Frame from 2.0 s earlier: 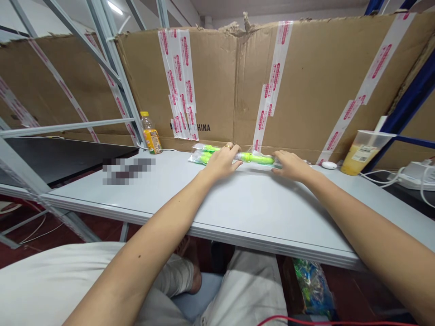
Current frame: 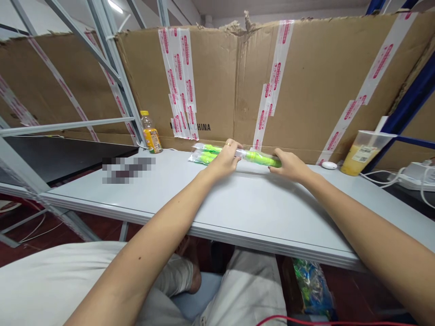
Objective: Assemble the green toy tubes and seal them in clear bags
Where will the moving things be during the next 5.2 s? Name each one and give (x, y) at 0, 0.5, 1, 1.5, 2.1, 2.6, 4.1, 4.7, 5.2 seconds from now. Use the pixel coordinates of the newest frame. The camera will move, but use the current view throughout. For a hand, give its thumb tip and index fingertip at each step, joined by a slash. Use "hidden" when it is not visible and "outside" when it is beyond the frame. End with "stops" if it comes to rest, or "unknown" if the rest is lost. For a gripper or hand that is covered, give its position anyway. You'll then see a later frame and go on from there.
green toy tube in a clear bag: (261, 159) (264, 161) (265, 162) (266, 163) (265, 166) (271, 175) (260, 202) (263, 200) (266, 197)
left hand: (239, 158)/(243, 150) (246, 162)/(247, 154) (243, 153)/(241, 150) (243, 155)/(248, 155) (247, 161)/(247, 156) (252, 148)/(251, 150) (258, 164)/(257, 165) (256, 161)/(254, 161) (255, 158)/(255, 157)
right hand: (271, 168)/(274, 162) (270, 169)/(269, 162) (269, 169)/(269, 163) (265, 170)/(267, 164) (262, 174)/(263, 167) (253, 168)/(263, 165) (262, 166)/(264, 163) (262, 161)/(265, 159) (264, 161)/(267, 156)

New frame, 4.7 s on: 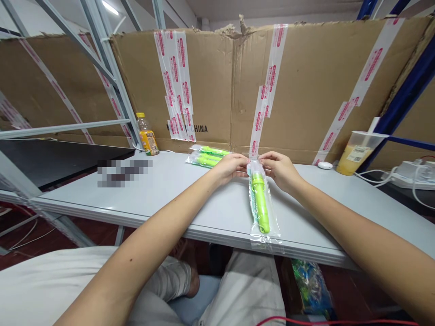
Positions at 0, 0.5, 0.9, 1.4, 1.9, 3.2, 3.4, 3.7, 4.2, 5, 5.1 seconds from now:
green toy tube in a clear bag: (260, 201) (263, 198) (263, 197) (264, 198) (265, 196) (260, 197) (258, 197) (255, 197) stops
right hand: (258, 162)/(262, 160) (260, 162)/(263, 157) (264, 163)/(269, 159) (267, 164)/(269, 160) (260, 158)/(266, 158) (261, 158)/(265, 164) (260, 158)/(265, 163) (261, 154)/(263, 164) (262, 157)/(265, 164) stops

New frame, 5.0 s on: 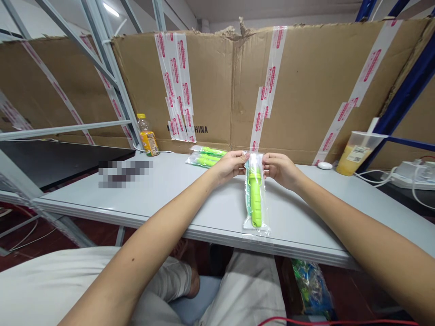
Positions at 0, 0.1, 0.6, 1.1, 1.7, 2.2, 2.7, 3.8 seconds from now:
green toy tube in a clear bag: (256, 195) (255, 195) (255, 191) (226, 155) (212, 154) stops
left hand: (254, 155)/(253, 160) (254, 155)/(253, 160) (251, 154)/(249, 159) (209, 144)/(208, 146) (194, 148)/(191, 150) (193, 148)/(189, 149) (247, 177)/(241, 181) (246, 180)/(241, 182)
right hand: (262, 160)/(266, 164) (262, 160)/(266, 164) (260, 158)/(261, 162) (259, 164)/(260, 167) (258, 169)/(259, 170) (268, 170)/(267, 170) (263, 177)/(262, 178) (262, 180)/(260, 178)

